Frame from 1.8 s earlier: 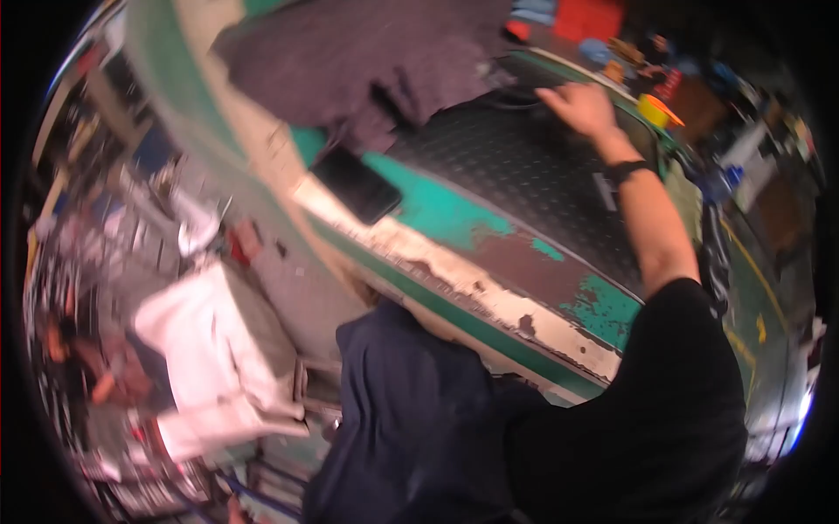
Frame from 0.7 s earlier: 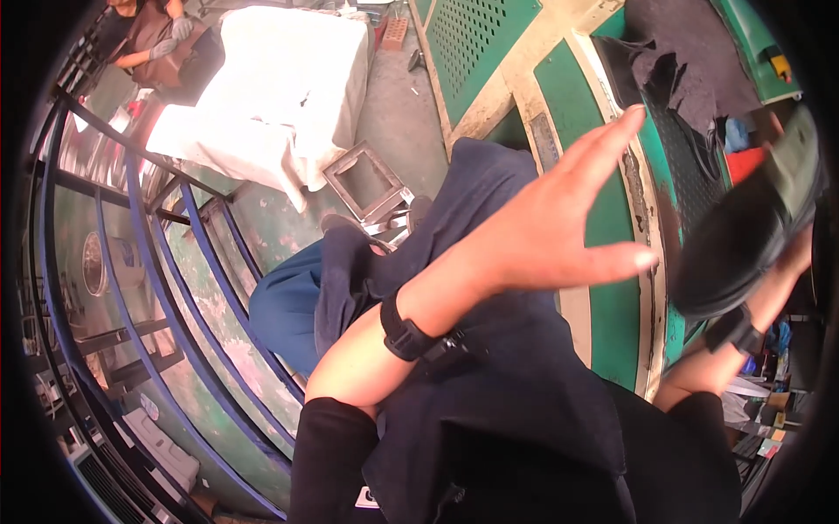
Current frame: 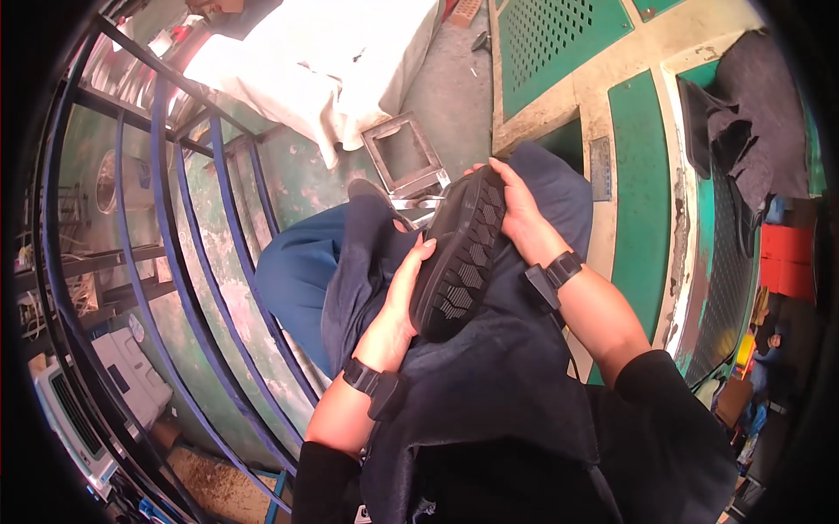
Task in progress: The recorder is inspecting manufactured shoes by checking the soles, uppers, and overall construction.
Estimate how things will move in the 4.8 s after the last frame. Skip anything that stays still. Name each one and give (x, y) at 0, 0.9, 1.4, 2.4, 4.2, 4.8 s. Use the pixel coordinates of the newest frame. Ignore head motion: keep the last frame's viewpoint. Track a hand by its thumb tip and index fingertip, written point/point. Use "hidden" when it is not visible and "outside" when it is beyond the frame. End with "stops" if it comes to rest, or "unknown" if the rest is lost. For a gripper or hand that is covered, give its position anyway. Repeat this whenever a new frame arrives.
black loafer shoe: (459, 253) (441, 259) (437, 281) (396, 241) (164, 263) (136, 226)
left hand: (435, 245)/(445, 234) (430, 158)/(451, 163) (423, 186)/(452, 183) (397, 168)/(417, 168) (263, 273)/(230, 290) (282, 209)/(271, 188)
right hand: (494, 159)/(478, 167) (438, 178)/(422, 184) (436, 199)/(423, 196) (432, 134)/(398, 154) (286, 233)/(267, 212) (360, 162)/(339, 165)

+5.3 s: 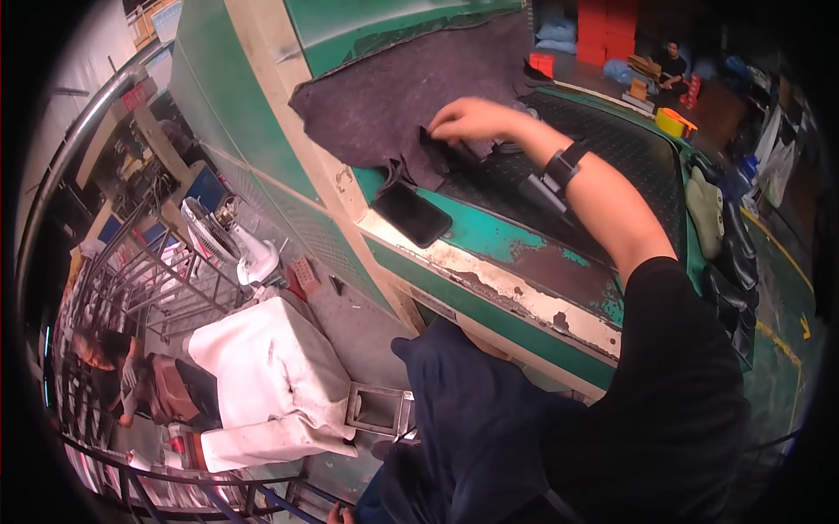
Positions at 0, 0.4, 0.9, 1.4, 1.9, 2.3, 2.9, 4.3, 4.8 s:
black loafer shoe: hidden (521, 159) (542, 156) (544, 152) (440, 420) (433, 453) (435, 449) (435, 452) (438, 469)
left hand: (345, 507)/(338, 504) (343, 508)/(336, 504) (346, 505)/(335, 501) (355, 479)/(317, 460) (430, 485)/(407, 437) (408, 486)/(419, 464) (364, 423)/(382, 414) (411, 485)/(432, 453) (409, 497)/(430, 461)
right hand: (437, 134)/(434, 131) (491, 124)/(513, 119) (523, 130)/(529, 115) (527, 149)/(506, 98) (392, 330)/(375, 351) (379, 402)/(380, 413) (376, 429)/(381, 439) (353, 417)/(361, 437) (350, 431)/(359, 448)

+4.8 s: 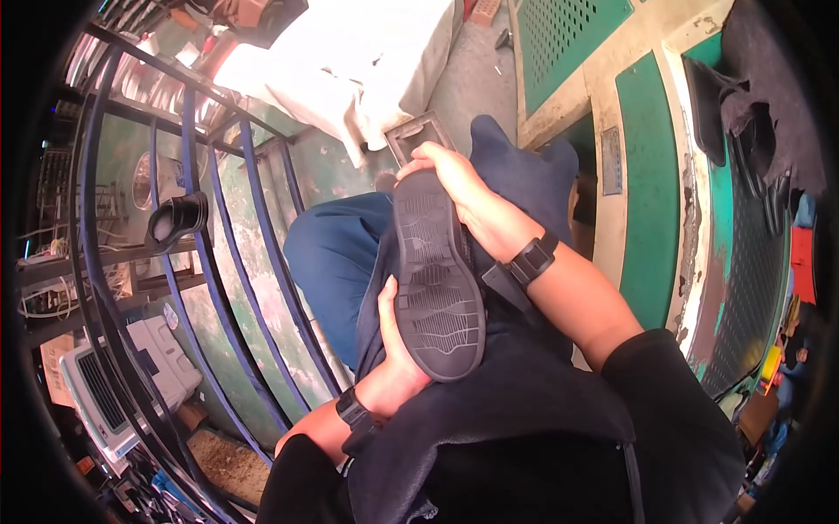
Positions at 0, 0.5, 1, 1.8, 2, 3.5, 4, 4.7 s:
black loafer shoe: (437, 275) (436, 281) (437, 289) (411, 312) (425, 309) (251, 303) (177, 273) (165, 236)
left hand: (390, 277)/(453, 268) (393, 282)/(455, 273) (388, 291)/(450, 279) (364, 324)/(437, 291) (375, 318)/(447, 291) (330, 353)/(279, 334) (215, 257)/(195, 261) (248, 211)/(248, 196)
right hand: (417, 151)/(402, 176) (413, 157)/(400, 175) (405, 168)/(394, 181) (358, 183)/(348, 204) (408, 157)/(399, 174) (271, 298)/(266, 257) (309, 226)/(303, 220) (751, 170)/(770, 168)

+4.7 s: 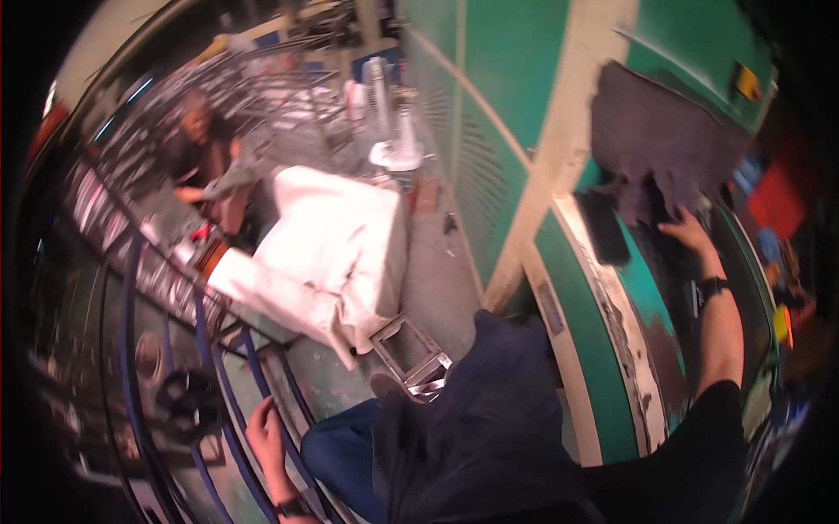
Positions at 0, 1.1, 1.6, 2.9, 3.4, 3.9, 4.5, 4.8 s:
black loafer shoe: (671, 255) (668, 246) (700, 291) (441, 429) (427, 439) (419, 448) (421, 434) (428, 440)
left hand: (270, 415)/(267, 402) (327, 402)/(321, 392) (347, 388)/(348, 373) (395, 360)/(394, 353) (402, 382)/(417, 380) (386, 378)/(405, 369) (395, 446)/(445, 426) (393, 456)/(439, 436)
right hand: (663, 223)/(679, 201) (654, 196)/(660, 185) (711, 249)/(710, 247) (417, 371)/(410, 380) (405, 391)/(400, 394) (401, 387)/(393, 391) (393, 349)/(385, 372) (408, 343)/(395, 363)

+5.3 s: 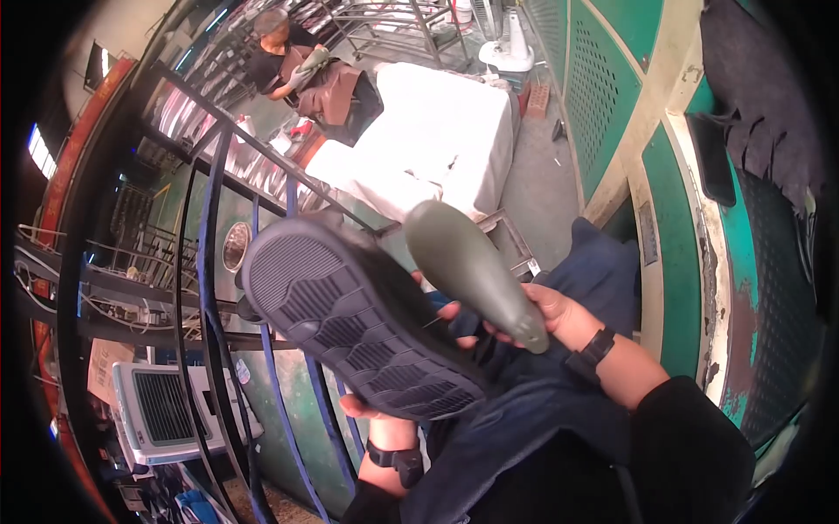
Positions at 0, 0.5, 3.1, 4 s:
black loafer shoe: (361, 321) (402, 372) (292, 373) (292, 373)
pale green shoe last: (472, 272) (372, 168) hidden hidden
left hand: (346, 407)/(394, 286) (403, 419)/(357, 388) (621, 337)/(631, 229) (495, 277)/(488, 264)
right hand: (529, 279)/(492, 295) (381, 335)/(373, 354) unknown

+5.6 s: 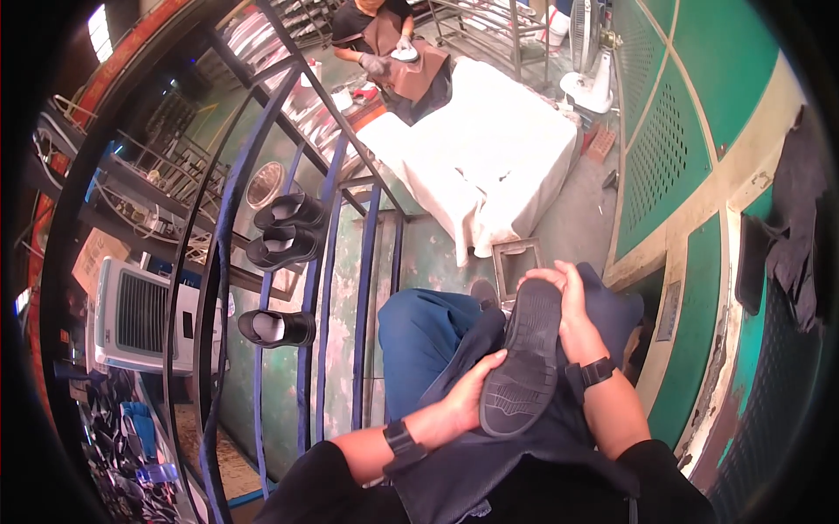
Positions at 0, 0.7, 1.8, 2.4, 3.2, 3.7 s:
black loafer shoe: (524, 358) (508, 372) (515, 366) (535, 364) (540, 373) (321, 282)
pale green shoe last: hidden hidden hidden hidden (541, 311) (474, 178)
left hand: (501, 350)/(526, 358) (481, 375)/(508, 380) (484, 368)/(508, 360) (508, 373)/(515, 343) (488, 420)/(517, 340) (313, 380)/(325, 308)
right hand: (554, 263)/(531, 274) (533, 271)/(512, 288) (548, 298)/(530, 291) (585, 302)/(552, 298) (563, 298)/(549, 283) (525, 215)/(481, 224)

